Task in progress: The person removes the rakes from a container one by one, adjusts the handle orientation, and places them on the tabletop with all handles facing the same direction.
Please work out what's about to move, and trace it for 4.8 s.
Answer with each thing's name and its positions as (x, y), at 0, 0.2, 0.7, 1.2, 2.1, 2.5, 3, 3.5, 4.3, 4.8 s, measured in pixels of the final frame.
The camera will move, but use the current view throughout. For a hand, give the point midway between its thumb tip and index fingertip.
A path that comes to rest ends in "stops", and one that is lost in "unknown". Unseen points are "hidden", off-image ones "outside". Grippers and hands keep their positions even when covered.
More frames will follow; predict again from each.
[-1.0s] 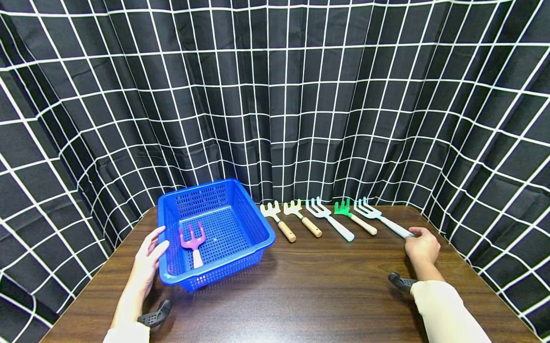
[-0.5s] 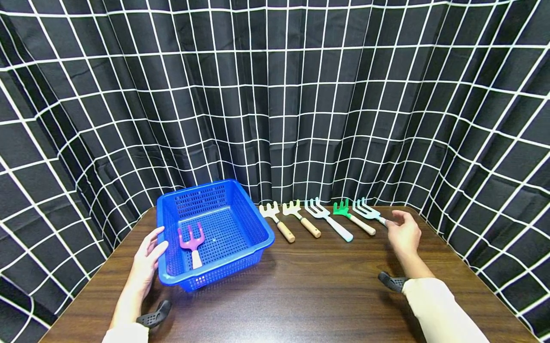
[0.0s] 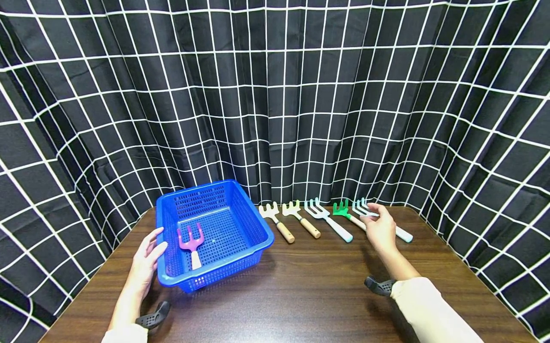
right hand: (371, 211) (356, 210) (325, 209) (295, 215) (260, 222) (238, 232) (223, 244) (212, 244) (195, 261) (199, 261)

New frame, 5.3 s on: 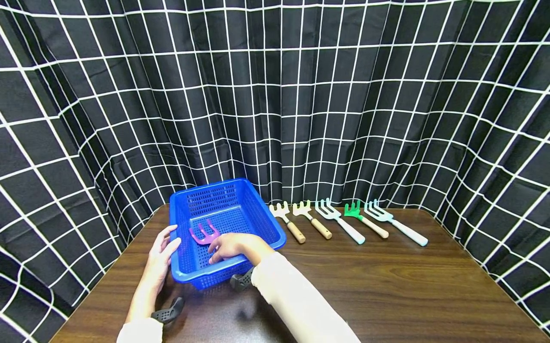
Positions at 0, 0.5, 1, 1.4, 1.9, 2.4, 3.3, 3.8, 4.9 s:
purple rake with pink handle: (210, 239) (213, 232) (216, 226) (217, 226) (226, 228) (233, 231) (274, 207) (299, 202) (355, 200)
right hand: (215, 258) (217, 244) (226, 222) (231, 212) (241, 209) (252, 215) (303, 204) (332, 199) (388, 196)

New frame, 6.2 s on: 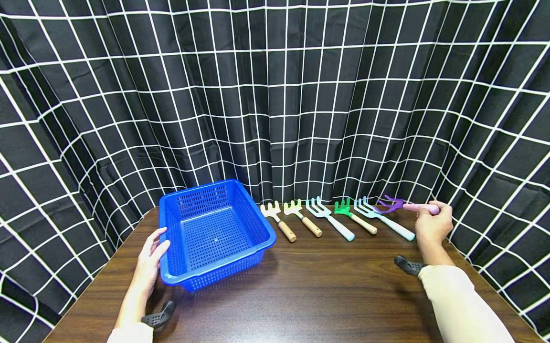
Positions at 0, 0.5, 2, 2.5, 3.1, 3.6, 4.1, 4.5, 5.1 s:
purple rake with pink handle: (404, 206) (416, 214) (417, 228) stops
right hand: (436, 207) (450, 214) (455, 246) (458, 248) (451, 239) (427, 234) (416, 236) stops

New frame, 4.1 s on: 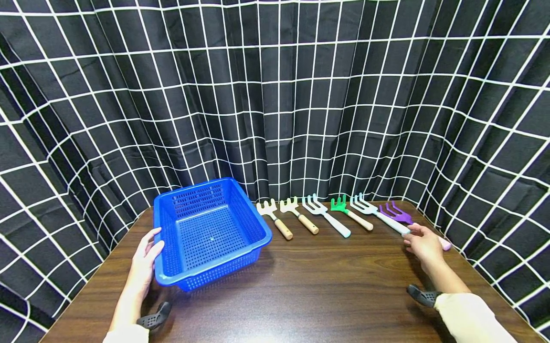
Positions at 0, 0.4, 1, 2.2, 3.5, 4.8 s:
right hand: (412, 232) (407, 228) (410, 231) (373, 224) (346, 228) (316, 223)

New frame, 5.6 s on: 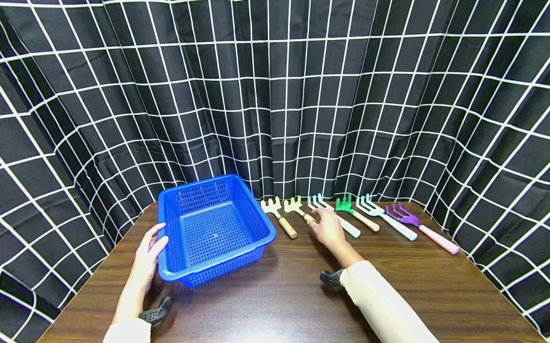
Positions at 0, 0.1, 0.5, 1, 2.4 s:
right hand: (315, 218) (309, 218) (293, 228) (297, 230) (302, 230)

